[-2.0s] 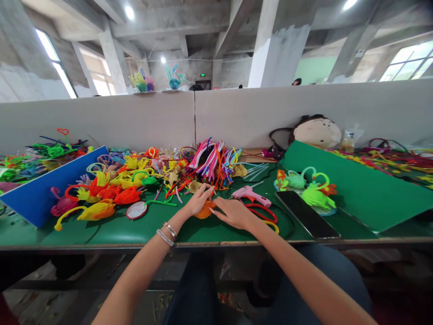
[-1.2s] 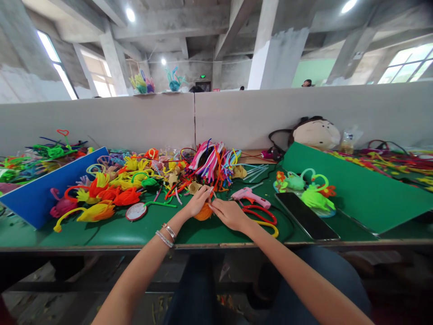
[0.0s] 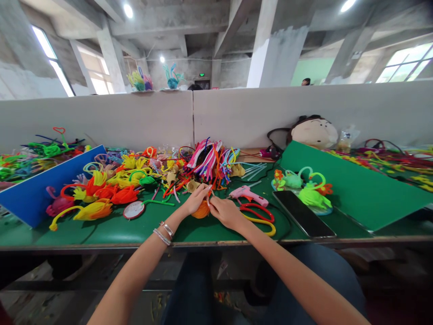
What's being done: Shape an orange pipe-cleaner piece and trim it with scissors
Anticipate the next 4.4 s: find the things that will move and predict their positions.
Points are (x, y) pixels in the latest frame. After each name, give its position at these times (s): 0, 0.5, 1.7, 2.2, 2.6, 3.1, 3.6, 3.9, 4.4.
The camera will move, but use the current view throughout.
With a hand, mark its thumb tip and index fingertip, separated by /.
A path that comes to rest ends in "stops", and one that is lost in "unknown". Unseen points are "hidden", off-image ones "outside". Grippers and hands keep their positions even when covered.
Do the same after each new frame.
right hand: (209, 205)/(210, 207) (210, 205)/(210, 207) (213, 212)/(213, 212) stops

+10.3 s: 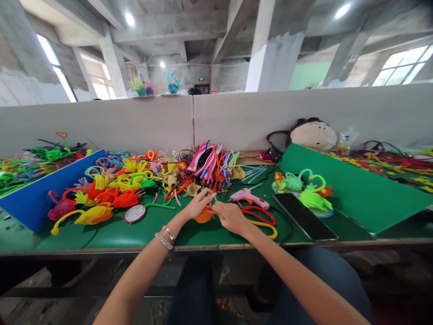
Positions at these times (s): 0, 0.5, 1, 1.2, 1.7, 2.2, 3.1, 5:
orange pipe-cleaner piece: (204, 215) (203, 215) (203, 210) (200, 208) (197, 204) (203, 210) stops
scissors with red and yellow handles: (253, 218) (253, 218) (251, 224) (245, 216) (245, 216) (248, 216) (263, 217) (253, 215)
left hand: (215, 195)/(214, 197) (215, 194)/(214, 196) (208, 187)/(210, 193) (200, 181)/(207, 194) (198, 181)/(204, 191) (214, 194)/(212, 201) (218, 204)/(214, 202) (214, 196)/(212, 195)
right hand: (218, 210)/(213, 213) (214, 210)/(214, 212) (222, 205)/(222, 204) (239, 206)/(241, 206) (256, 226)/(250, 209) (257, 221)/(255, 213) (265, 221)/(269, 212) (253, 219)/(256, 211)

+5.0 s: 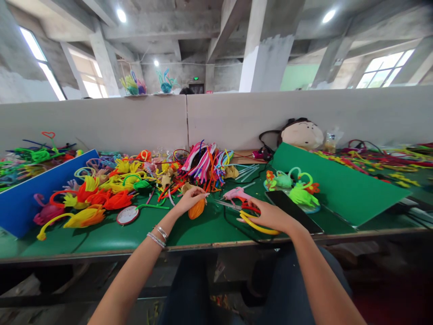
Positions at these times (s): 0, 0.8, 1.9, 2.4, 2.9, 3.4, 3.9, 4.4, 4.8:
orange pipe-cleaner piece: (197, 209) hidden (206, 204) (201, 207) stops
scissors with red and yellow handles: (245, 212) (260, 188) (253, 190) (254, 192) (252, 193) (252, 193) (248, 194) (246, 195) (244, 196)
left hand: (208, 195)/(206, 194) (219, 211)/(220, 206) (211, 215)/(212, 207) (230, 218)/(222, 207) (225, 235)/(224, 224) (227, 230)/(224, 215) (221, 257)/(227, 251) (246, 286)/(253, 274) (253, 290)/(246, 280)
right hand: (245, 217)/(248, 208) (259, 195)/(268, 184) (253, 196)/(261, 187) (254, 197)/(264, 188) (252, 198)/(260, 187) (251, 198)/(258, 189) (250, 199)/(256, 190) (250, 199)/(255, 191) (247, 200)/(253, 191)

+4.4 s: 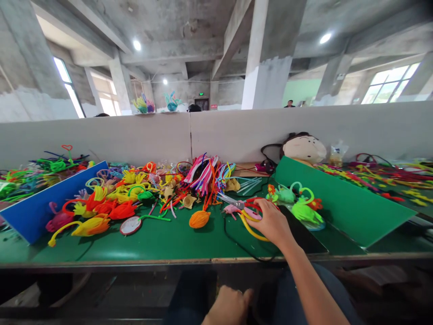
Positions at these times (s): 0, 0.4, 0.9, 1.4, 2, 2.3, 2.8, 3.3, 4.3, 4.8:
scissors with red and yellow handles: (244, 209) (242, 211) (239, 211) (237, 216) (233, 218) (230, 218) (225, 218) (233, 219) (225, 225) (222, 227)
left hand: (246, 310)/(253, 295) (251, 313)/(244, 302) (219, 249)/(217, 245) (219, 222)/(217, 212) (231, 216)/(231, 213) (223, 217)/(228, 213) (215, 240)/(217, 236) (230, 213)/(233, 208) (229, 212)/(229, 208) (225, 213)/(225, 212)
right hand: (248, 214)/(252, 205) (245, 215)/(250, 205) (243, 216)/(249, 207) (242, 219)/(247, 211) (239, 221)/(243, 211) (236, 222)/(239, 213) (228, 223)/(232, 211) (226, 226)/(229, 214) (222, 227)/(225, 215) (219, 228)/(223, 215)

